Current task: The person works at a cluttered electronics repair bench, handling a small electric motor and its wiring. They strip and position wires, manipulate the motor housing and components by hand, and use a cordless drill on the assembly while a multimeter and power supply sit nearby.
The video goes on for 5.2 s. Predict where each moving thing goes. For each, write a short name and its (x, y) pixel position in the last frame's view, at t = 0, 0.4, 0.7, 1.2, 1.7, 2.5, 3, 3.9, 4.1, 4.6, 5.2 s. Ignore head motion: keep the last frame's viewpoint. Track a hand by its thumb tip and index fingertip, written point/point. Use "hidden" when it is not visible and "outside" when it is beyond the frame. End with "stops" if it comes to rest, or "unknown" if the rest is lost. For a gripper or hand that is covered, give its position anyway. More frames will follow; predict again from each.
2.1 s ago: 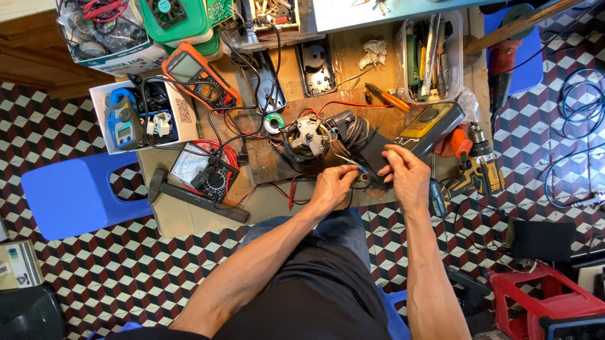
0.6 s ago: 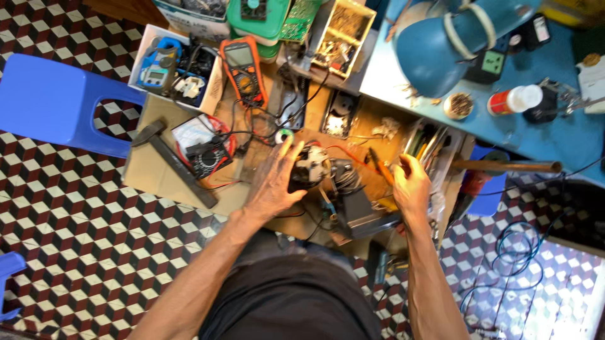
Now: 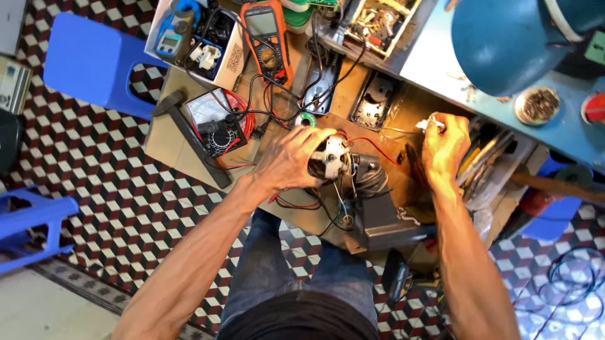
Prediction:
small electric motor with wires: (331, 158) (336, 154) (341, 157) (344, 162) (345, 166) (339, 169) (339, 176) (338, 176) (333, 176) (324, 167) (323, 164)
crumpled white tissue: (430, 124) (364, 195) (346, 171) (347, 200) (331, 189) (338, 204) (324, 191) (358, 223) (373, 214) (354, 182) (345, 146)
left hand: (325, 178)/(331, 132) (334, 181)/(338, 135) (339, 176)/(342, 136) (342, 188)/(342, 130) (337, 184)/(339, 135) (335, 194)/(333, 130) (330, 196)/(330, 136) (328, 202)/(331, 138) (322, 199)/(332, 148) (313, 190)/(324, 142) (318, 190)/(321, 135)
right hand: (431, 115)/(434, 111) (359, 197)/(376, 190) (341, 172)/(353, 168) (345, 200)/(353, 204) (328, 185)/(336, 191) (335, 201)/(345, 204) (319, 194)/(330, 182) (352, 222)/(362, 218) (371, 212)/(380, 207) (355, 173)/(357, 167) (340, 144)/(344, 137)

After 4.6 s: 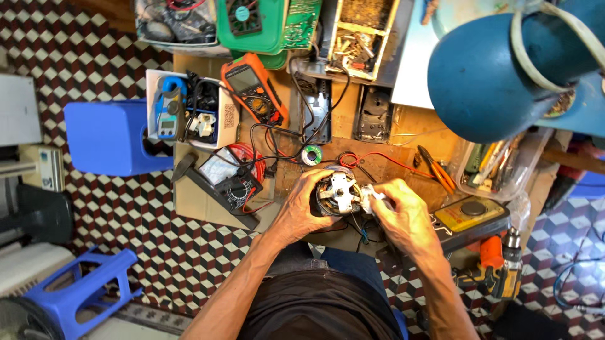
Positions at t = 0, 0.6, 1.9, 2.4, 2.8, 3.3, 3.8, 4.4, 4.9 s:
small electric motor with wires: (337, 193) (334, 190) (329, 184) (341, 183) (336, 180) (339, 172) (343, 206) (333, 186) (341, 191)
crumpled white tissue: (372, 197) (354, 164) (360, 166) (446, 151) (414, 120) stops
left hand: (332, 218)/(331, 171) (336, 217)/(326, 163) (333, 203)/(308, 154) (340, 212)/(311, 160) (335, 207)/(311, 174) (339, 198)/(333, 147) (344, 222)/(337, 184) (318, 213)/(300, 152) (345, 235)/(329, 165)
right hand: (369, 193)/(370, 186) (347, 168)/(350, 159) (319, 198)/(308, 183) (439, 152)/(450, 148) (457, 158)/(486, 126) (501, 273)/(522, 261) (487, 291)/(495, 285) (473, 244)/(470, 254) (588, 316)/(589, 315)

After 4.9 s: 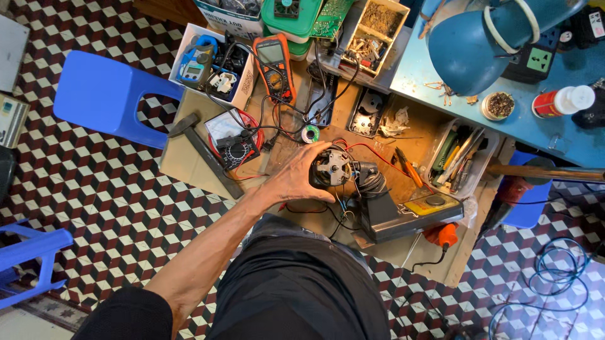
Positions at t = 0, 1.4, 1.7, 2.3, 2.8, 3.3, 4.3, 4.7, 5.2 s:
small electric motor with wires: (333, 168) (328, 181) (323, 177) (319, 169) (312, 168) (318, 176) (331, 182) stops
yellow and black cordless drill: hidden (444, 232) (446, 248) (443, 268) (441, 266) (440, 247) (431, 200) (429, 198) (417, 189)
left hand: (332, 202)/(328, 142) (334, 199)/(332, 159) (331, 196)/(329, 156) (328, 193)/(326, 152) (321, 192)/(318, 149) (327, 201)/(323, 155) (336, 208)/(340, 162) (337, 207)/(342, 160) (341, 209)/(344, 161)
right hand: (512, 297)/(513, 301) (414, 238)/(417, 236) (415, 253)/(417, 250) (413, 271)/(416, 260) (412, 271)/(413, 260) (409, 257)/(409, 250) (400, 215)/(408, 214) (397, 215)/(407, 211) (395, 208)/(403, 196)

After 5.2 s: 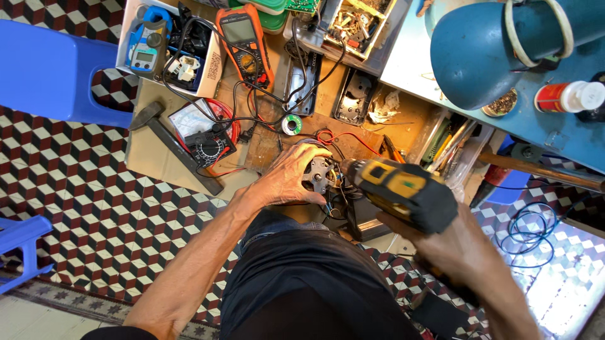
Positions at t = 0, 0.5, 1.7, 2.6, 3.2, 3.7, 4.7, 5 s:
small electric motor with wires: (318, 175) (322, 171) (319, 164) (319, 167) (320, 167) (323, 166) stops
yellow and black cordless drill: (405, 193) (399, 158) (395, 210) (408, 177) (405, 177) (402, 169) (405, 175) (398, 175)
left hand: (325, 206)/(327, 153) (324, 199)/(327, 139) (304, 171)/(323, 139) (310, 187)/(321, 144) (311, 188)/(322, 146) (313, 186)/(322, 144) (317, 186)/(326, 144) (319, 188)/(326, 144)
right hand: (381, 216)/(390, 197) (390, 193)/(385, 168) (391, 231)/(394, 181) (397, 206)/(401, 187) (394, 210)/(405, 190) (385, 196)/(386, 178) (376, 198)/(374, 171) (365, 200)/(360, 166)

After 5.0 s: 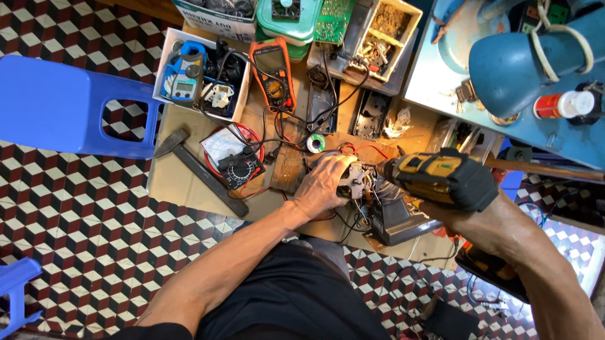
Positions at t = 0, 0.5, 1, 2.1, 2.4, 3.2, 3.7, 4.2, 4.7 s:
yellow and black cordless drill: (442, 178) (454, 190) (420, 186) (410, 167) (404, 167) (407, 162) (401, 160) (403, 162) (415, 186)
left hand: (345, 200)/(352, 158) (354, 206)/(350, 152) (353, 197)/(335, 160) (350, 199)/(345, 156) (351, 197)/(345, 156) (353, 196)/(344, 153) (336, 166)/(339, 157) stops
right hand: (414, 203)/(405, 174) (423, 213)/(429, 191) (386, 212)/(398, 189) (384, 198)/(390, 189) (382, 203)/(391, 195) (389, 200)/(394, 184) (382, 196)/(392, 182) (386, 198)/(391, 186) (389, 217)/(397, 187)

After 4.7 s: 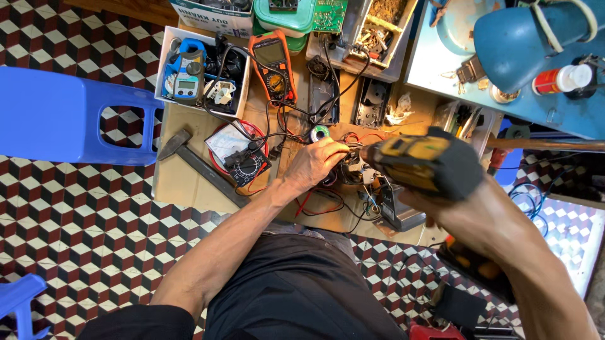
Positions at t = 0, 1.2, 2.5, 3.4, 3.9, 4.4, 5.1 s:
yellow and black cordless drill: (424, 164) (434, 226) (435, 232) (422, 231) (410, 231) (408, 236) (413, 217)
left hand: (344, 155)/(346, 148) (347, 196)/(348, 147) (352, 193)/(351, 148) (349, 194)/(350, 148) (346, 194)/(349, 150) (347, 194)/(349, 150) (348, 196)/(340, 180)
right hand: (401, 196)/(406, 167) (399, 246)/(409, 241) (402, 251)/(411, 248) (406, 258)/(409, 225) (404, 258)/(402, 203) (396, 258)/(402, 210) (400, 240)/(398, 214)

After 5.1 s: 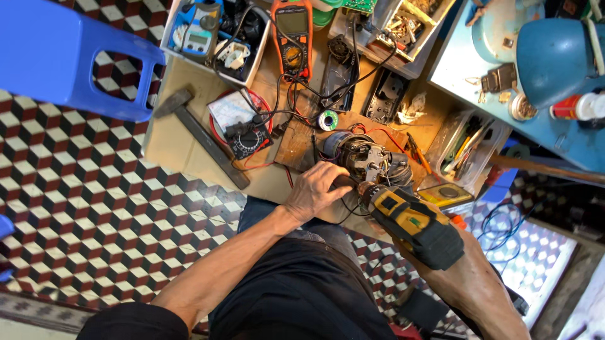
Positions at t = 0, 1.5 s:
yellow and black cordless drill: (414, 224) (468, 228)
left hand: (348, 191)/(343, 174) (343, 168)/(338, 163)
right hand: (397, 244)/(399, 217) (435, 253)/(437, 233)

